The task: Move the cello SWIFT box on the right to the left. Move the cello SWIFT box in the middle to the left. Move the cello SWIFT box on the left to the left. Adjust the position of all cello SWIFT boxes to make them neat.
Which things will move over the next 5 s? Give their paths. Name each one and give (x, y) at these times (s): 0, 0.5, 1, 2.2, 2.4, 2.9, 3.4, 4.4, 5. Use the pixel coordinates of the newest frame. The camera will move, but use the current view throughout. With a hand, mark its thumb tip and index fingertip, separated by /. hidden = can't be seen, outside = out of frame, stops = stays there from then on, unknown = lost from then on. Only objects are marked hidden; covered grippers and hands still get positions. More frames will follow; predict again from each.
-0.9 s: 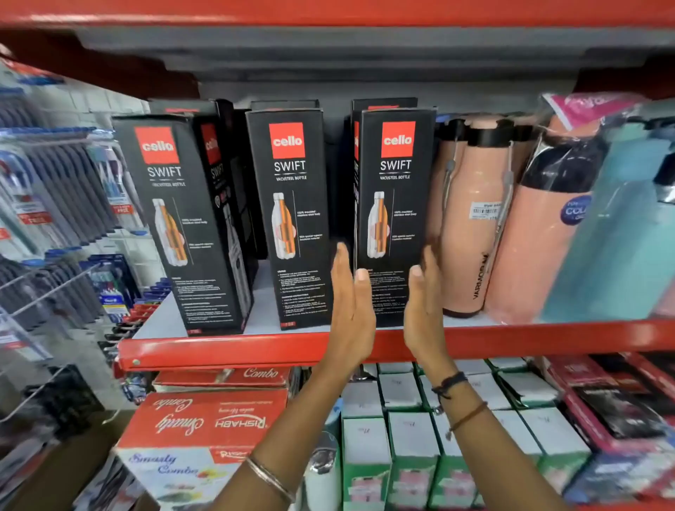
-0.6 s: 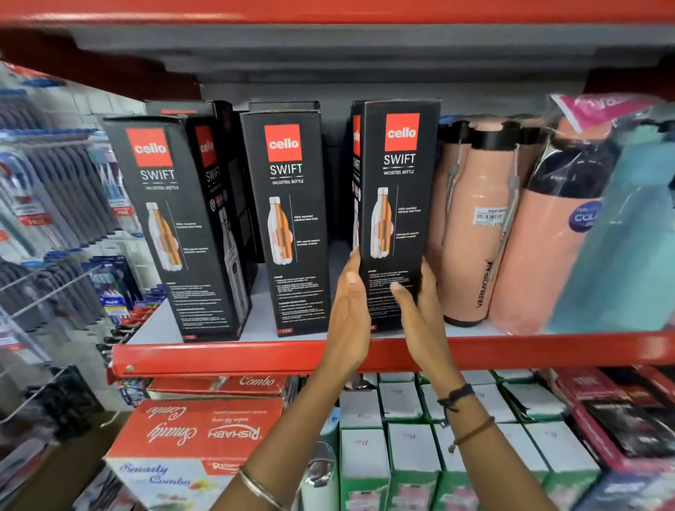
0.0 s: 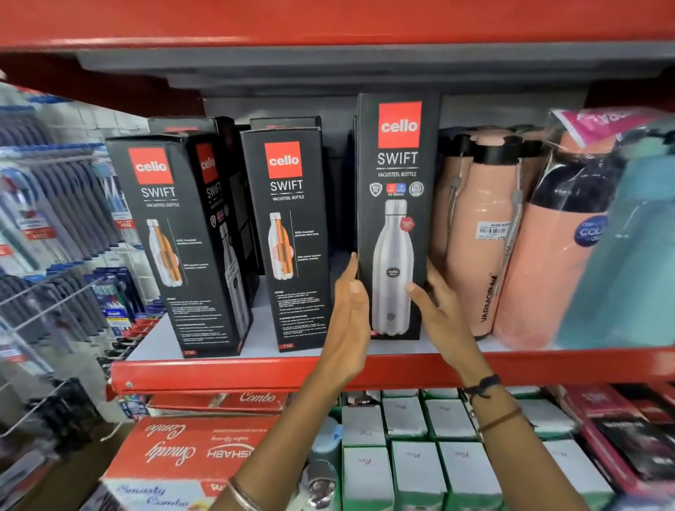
black cello SWIFT bottle box: (394, 219) (391, 236) stops
black cello SWIFT bottle box: (187, 244) (187, 244) (187, 244) (187, 244) (187, 244) (191, 244) (170, 222) (160, 245) (156, 248)
left hand: (367, 282)/(356, 251) (368, 310)/(352, 278) (263, 306)/(257, 274) (235, 305)/(253, 273) (215, 315)/(245, 277) (125, 300)/(159, 273) (82, 268)/(121, 247) (73, 314)/(131, 275) (61, 348)/(121, 296)
right hand: (403, 284)/(417, 249) (400, 308)/(416, 272) (289, 318)/(330, 274) (306, 313)/(321, 270) (304, 311)/(325, 278) (193, 315)/(230, 282) (161, 306)/(222, 250) (219, 302)/(213, 291) (224, 318)/(226, 291)

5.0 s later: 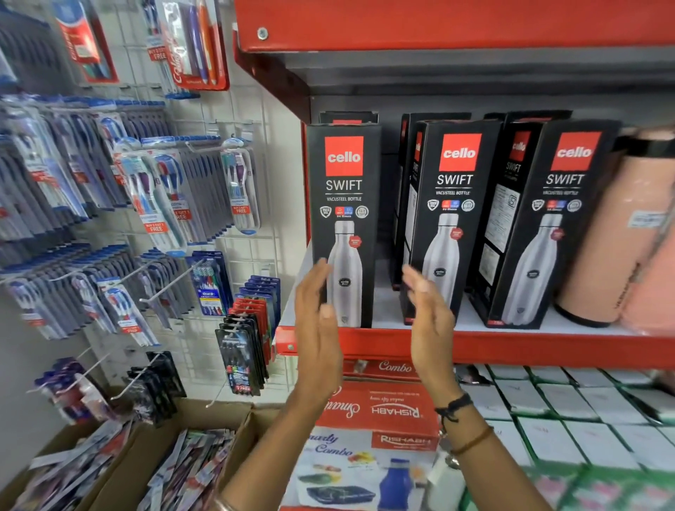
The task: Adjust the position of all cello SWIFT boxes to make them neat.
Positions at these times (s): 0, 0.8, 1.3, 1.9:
left hand: (329, 297)/(333, 263) (424, 273)/(425, 248) (434, 282)/(419, 258) (509, 263)/(505, 245)
right hand: (421, 286)/(402, 266) (511, 276)/(472, 265) (532, 282)/(488, 273) (615, 270)/(564, 260)

